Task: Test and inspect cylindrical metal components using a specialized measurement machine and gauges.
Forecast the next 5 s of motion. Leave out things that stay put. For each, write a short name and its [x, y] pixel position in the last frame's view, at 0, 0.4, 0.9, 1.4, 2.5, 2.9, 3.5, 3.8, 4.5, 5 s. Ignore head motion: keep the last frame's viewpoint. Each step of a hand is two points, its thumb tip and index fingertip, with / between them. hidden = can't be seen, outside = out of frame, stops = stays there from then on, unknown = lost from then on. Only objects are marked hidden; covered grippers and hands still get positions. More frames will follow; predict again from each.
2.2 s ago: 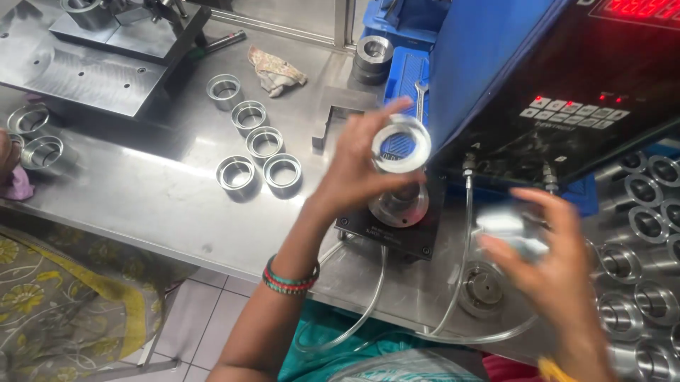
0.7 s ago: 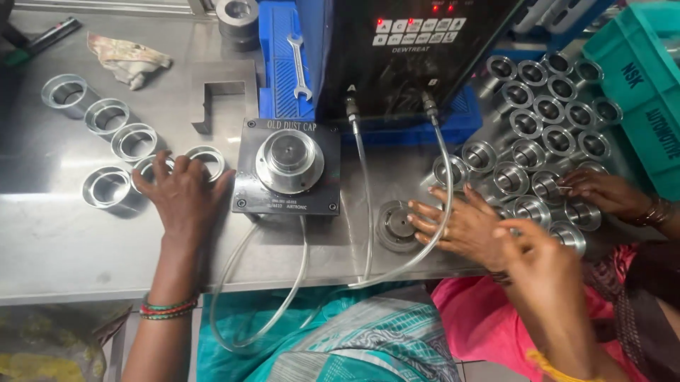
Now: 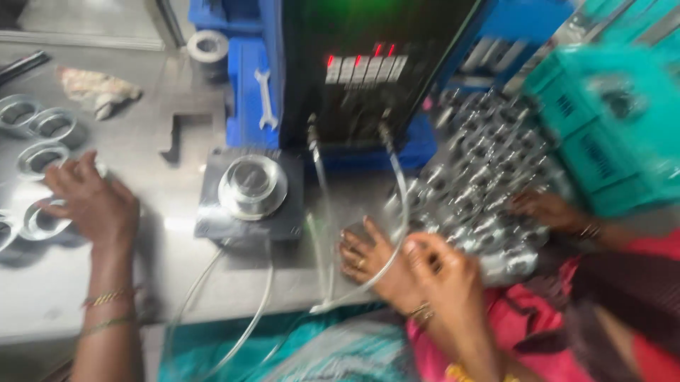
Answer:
shiny metal cup ring: [251, 180] [251, 180] [251, 180] [251, 180] [268, 180] [267, 183] [266, 181] [268, 181] [189, 181] [193, 144]
shiny metal cup ring: hidden hidden hidden hidden [362, 187] [362, 187] [364, 187] [365, 187] [241, 172] [262, 181]
shiny metal cup ring: [48, 219] [61, 210] stops
left hand: [123, 184]/[102, 166] [135, 186]/[119, 178] [176, 185]/[166, 177] [163, 177]/[158, 159] [296, 195]/[262, 154] [293, 195]/[256, 141] [293, 201]/[247, 140] [288, 205]/[255, 136] [200, 196]/[176, 149] [193, 162]/[200, 157]
right hand: [412, 247]/[414, 240] [410, 224]/[408, 217] [437, 210]/[439, 205] [543, 197]/[571, 179] [465, 210]/[474, 193] [431, 222]/[427, 211] [324, 208]/[342, 180] [345, 177]/[368, 170] [214, 192]/[232, 143] [303, 197]/[316, 177]

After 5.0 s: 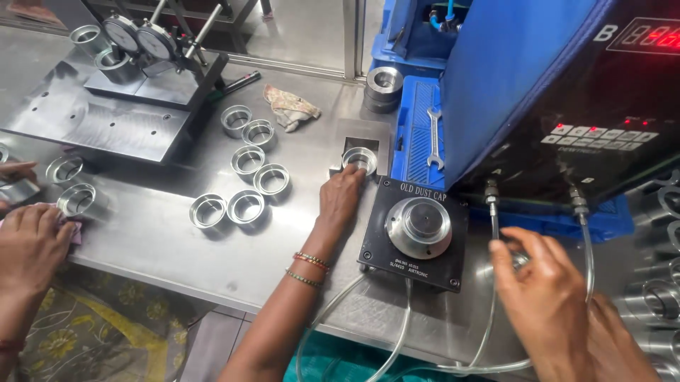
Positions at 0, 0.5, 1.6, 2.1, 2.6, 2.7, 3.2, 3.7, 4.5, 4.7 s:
shiny metal cup ring: [359, 162] [347, 209] [297, 226] stops
shiny metal cup ring: [423, 220] [423, 220] [421, 168] [366, 192] [369, 149] [371, 151] [343, 172] [314, 194] stops
shiny metal cup ring: [515, 258] hidden [479, 203] [430, 208] [430, 205] [431, 206] [439, 206] [439, 217] [452, 219] [451, 222]
shiny metal cup ring: hidden hidden hidden hidden [550, 298] [550, 298] [550, 298] [550, 298] [513, 292] [513, 291]
left hand: [357, 180]/[363, 175] [362, 219]/[349, 201] [434, 216]/[428, 140] [376, 214]/[369, 171] [373, 170]/[377, 167] [378, 171]/[378, 168] [351, 193]/[343, 169] [444, 206]/[436, 198] [465, 233]/[448, 179] [464, 248]/[466, 186]
right hand: [490, 247]/[505, 229] [520, 265]/[524, 249] [462, 205]/[480, 185] [407, 212]/[431, 179] [405, 215]/[430, 179] [405, 214]/[432, 177] [416, 231]/[446, 176] [411, 238]/[446, 188] [500, 300]/[516, 253] [487, 301]/[517, 263]

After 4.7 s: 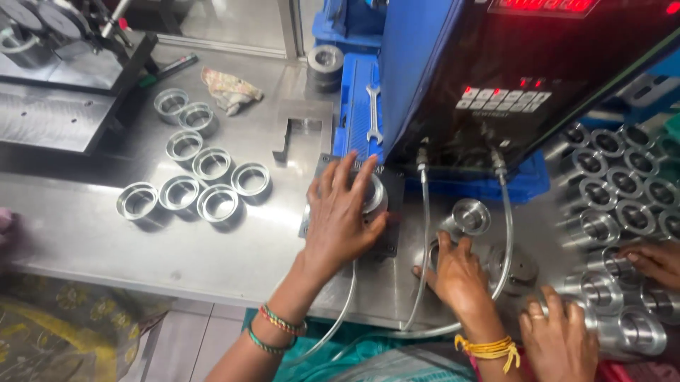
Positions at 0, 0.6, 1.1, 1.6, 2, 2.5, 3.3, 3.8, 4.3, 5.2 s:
shiny metal cup ring: [251, 179] [251, 179] [251, 179] [251, 179] [247, 176] [203, 188] stops
shiny metal cup ring: [368, 193] [365, 195] [282, 150] [299, 141] [290, 166] [234, 155] stops
shiny metal cup ring: [438, 256] [459, 199] [349, 184] [358, 190] [358, 190] [358, 190] [298, 129] [304, 156] [301, 157] [234, 208]
shiny metal cup ring: hidden hidden hidden [442, 264] [447, 262] [456, 228] [360, 173] [342, 183] [347, 186] [354, 181]
left hand: [384, 218]/[377, 157] [377, 222]/[362, 159] [300, 165]/[274, 127] [298, 162]/[301, 160] [304, 184]/[293, 178] [298, 171]/[279, 146] [321, 161]/[292, 103] [309, 182]/[304, 160] [313, 175]/[304, 163] [363, 168]/[349, 159]
right hand: [417, 269]/[443, 231] [442, 194]/[461, 175] [329, 202]/[342, 156] [350, 225]/[372, 185] [443, 262]/[464, 239] [433, 230]/[463, 213] [350, 188]/[371, 145] [330, 194]/[351, 159] [331, 197]/[351, 157] [345, 207]/[357, 154]

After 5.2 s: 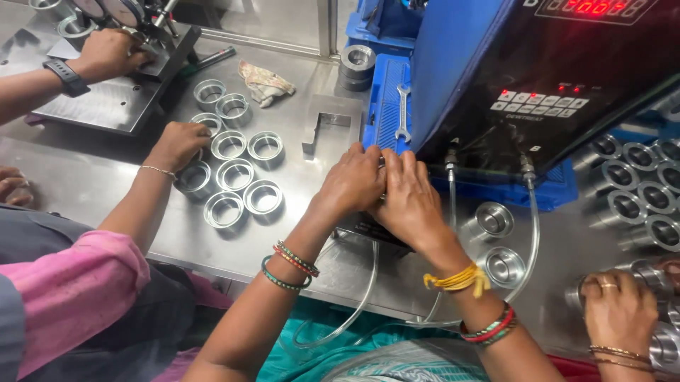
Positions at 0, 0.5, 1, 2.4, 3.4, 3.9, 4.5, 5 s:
shiny metal cup ring: [382, 175] [396, 175] [385, 183] [395, 182] [317, 155] [328, 133] [289, 166] [263, 163]
shiny metal cup ring: [503, 266] [503, 266] [503, 266] [493, 213] [380, 182] [389, 185] [389, 185] [384, 191]
shiny metal cup ring: hidden hidden hidden [498, 275] [498, 275] [498, 275] [446, 257] [483, 216]
left hand: [390, 165]/[376, 157] [391, 172]/[383, 165] [383, 165]/[361, 154] [406, 214]/[393, 146] [333, 173]/[315, 137] [322, 155]/[329, 147] [312, 180]/[291, 167] [401, 217]/[379, 159]
right hand: [371, 201]/[386, 151] [397, 180]/[399, 171] [363, 201]/[399, 137] [470, 213]/[502, 193] [360, 195]/[372, 155] [395, 212]/[411, 185] [434, 287]/[456, 230] [452, 220]/[499, 201]

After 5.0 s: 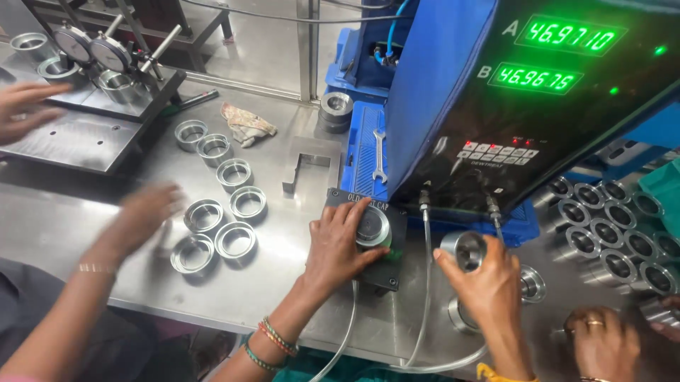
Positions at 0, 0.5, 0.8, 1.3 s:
shiny metal cup ring: [370, 225] [308, 171] [313, 195] [316, 165]
shiny metal cup ring: [465, 251] [374, 217] [362, 219] [370, 220]
shiny metal cup ring: [463, 314] [463, 314] [463, 314] [446, 282]
left hand: [387, 253]/[365, 196] [326, 188]/[303, 152] [321, 216]/[312, 186] [310, 182]/[318, 180]
right hand: [436, 255]/[479, 236] [358, 239]/[388, 194] [341, 239]/[386, 202] [440, 271]/[455, 260]

